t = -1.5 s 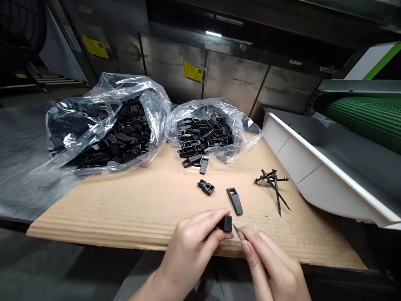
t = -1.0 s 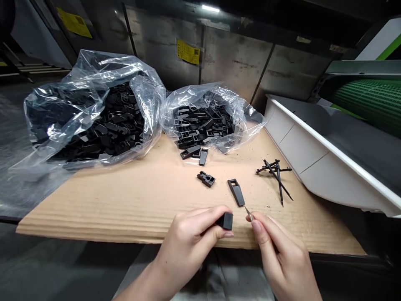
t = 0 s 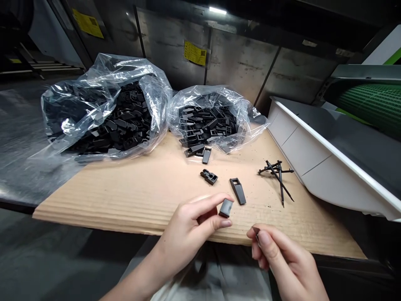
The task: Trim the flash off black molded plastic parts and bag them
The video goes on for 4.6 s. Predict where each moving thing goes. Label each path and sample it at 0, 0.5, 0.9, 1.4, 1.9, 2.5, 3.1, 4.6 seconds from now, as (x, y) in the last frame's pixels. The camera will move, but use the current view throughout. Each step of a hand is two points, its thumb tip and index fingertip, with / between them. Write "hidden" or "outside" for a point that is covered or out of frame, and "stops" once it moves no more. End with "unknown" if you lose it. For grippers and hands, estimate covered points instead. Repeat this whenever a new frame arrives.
white-handled trimming knife: (257, 233) (246, 220) (246, 219) (251, 240) (252, 243) (260, 231) (240, 227) (244, 239)
black plastic buckle body: (226, 208) (220, 212) (221, 213) (224, 220) (224, 224) (224, 219) (223, 220) (229, 238)
left hand: (228, 218)/(234, 203) (227, 218)/(231, 200) (226, 217)/(236, 216) (225, 222)/(238, 220) (224, 226)/(238, 229) (228, 222)/(235, 225) (227, 223)/(235, 230) (226, 234)/(240, 233)
right hand: (258, 237)/(246, 246) (250, 233)/(241, 220) (246, 229)/(238, 220) (240, 234)/(228, 229) (238, 236)/(232, 250) (256, 240)/(245, 214) (244, 237)/(233, 228) (241, 238)/(251, 268)

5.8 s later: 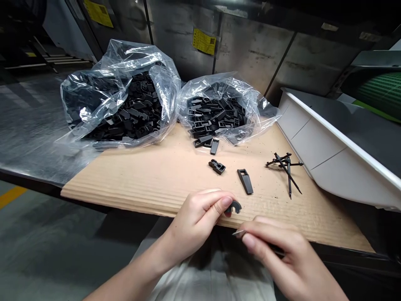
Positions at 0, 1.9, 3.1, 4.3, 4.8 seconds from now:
white-handled trimming knife: (241, 233) hidden (245, 208) (257, 216) (247, 208)
black plastic buckle body: (217, 166) (237, 198) (236, 206) (231, 200) (233, 202)
left hand: (231, 199)/(239, 211) (233, 203)/(243, 190) (232, 210)/(246, 210) (232, 204)/(234, 183) (232, 206)/(243, 202)

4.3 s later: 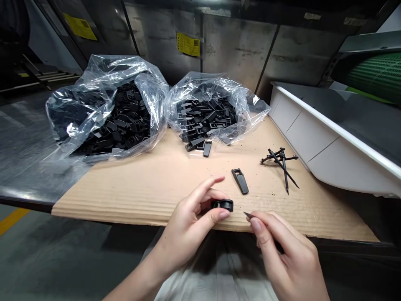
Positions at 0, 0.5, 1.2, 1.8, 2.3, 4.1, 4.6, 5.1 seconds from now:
white-handled trimming knife: (252, 218) (241, 211) (238, 229) (242, 221) (246, 207) hidden hidden hidden
black plastic buckle body: (222, 205) (225, 208) (230, 218) (227, 211) (226, 219) hidden hidden hidden
flat black plastic lever: (240, 181) (240, 181) (240, 181) (240, 181) (240, 181) (240, 181) (234, 187) (227, 194)
left hand: (225, 208)/(226, 186) (225, 211)/(235, 205) (226, 219)/(242, 217) (228, 214)/(239, 215) (228, 219)/(238, 226) (170, 163)/(184, 154) (257, 187)/(237, 182) (225, 195)/(229, 195)
right hand: (255, 225)/(246, 228) (244, 219)/(237, 216) (239, 232)/(245, 260) (247, 228)/(234, 219) (249, 217)/(242, 207) unknown

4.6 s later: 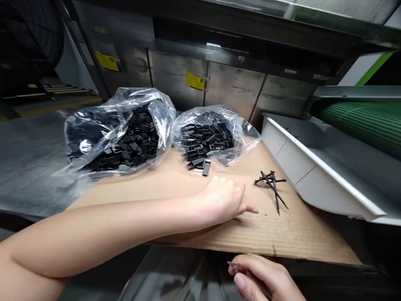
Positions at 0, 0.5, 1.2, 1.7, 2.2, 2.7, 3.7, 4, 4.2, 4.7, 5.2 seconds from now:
white-handled trimming knife: hidden hidden (263, 244) (249, 214) (252, 222) (274, 233) (276, 237) (252, 232) (241, 249) (234, 220) (242, 215)
flat black plastic lever: (230, 207) (224, 213) (224, 220) (225, 220) (217, 210) (215, 212) (215, 215) (230, 212) (220, 213) stops
left hand: (252, 207)/(234, 201) (223, 214)/(226, 214) (223, 221)/(226, 226) (223, 223)/(226, 225) (212, 209)/(222, 203) (211, 208)/(217, 213) (213, 212)/(218, 218) (227, 210)/(226, 198) (227, 208)/(225, 194) (219, 209)/(227, 210) (220, 213)/(228, 212)

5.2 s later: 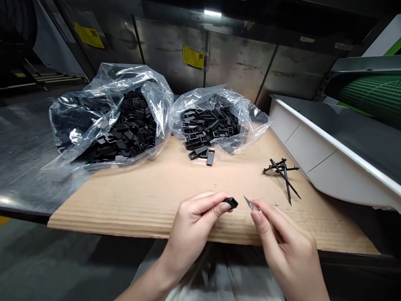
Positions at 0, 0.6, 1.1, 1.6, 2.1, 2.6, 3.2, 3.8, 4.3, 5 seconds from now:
white-handled trimming knife: (253, 207) (247, 204) (247, 216) (244, 212) (242, 214) (260, 260) (257, 206) (244, 210) (243, 217) (257, 210)
flat black plastic lever: (230, 203) (230, 208) (228, 202) (229, 207) (229, 206) (233, 208) (225, 209) (230, 210) (231, 211) (231, 207)
left hand: (229, 205)/(238, 204) (230, 207)/(238, 211) (225, 200)/(238, 203) (227, 206)/(242, 205) (227, 208)/(241, 204) (228, 211)/(244, 204) (223, 204)/(233, 219) (228, 212)/(241, 209) (228, 214)/(241, 211) (230, 210)/(241, 208)
right hand: (254, 217)/(246, 206) (252, 211)/(244, 210) (255, 222)/(244, 227) (249, 216)/(244, 235) (246, 218)/(244, 241) (243, 221)/(243, 246) (259, 215)/(247, 208) (247, 215)/(239, 229) (245, 222)/(245, 249) (252, 223)/(243, 225)

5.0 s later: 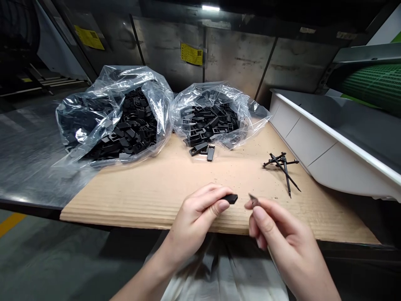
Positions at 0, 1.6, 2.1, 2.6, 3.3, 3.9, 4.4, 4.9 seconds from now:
white-handled trimming knife: (255, 201) outside outside (292, 67) (252, 170) (282, 227) (330, 209) (283, 214)
black plastic sprue: hidden hidden hidden (260, 135) (220, 199) (246, 185) (287, 167) (294, 169)
flat black plastic lever: hidden hidden hidden (287, 154) (237, 223) (249, 192) (254, 190) (255, 205)
black plastic buckle body: hidden hidden hidden (244, 131) (217, 180) (220, 179) stops
black plastic buckle body: hidden hidden hidden (231, 136) hidden hidden (201, 187) (201, 187)
right hand: (250, 213)/(242, 216) outside outside (272, 100)/(260, 69) (222, 181)/(225, 189) (266, 216)/(247, 207) (305, 184)/(295, 172) (288, 225)/(278, 205)

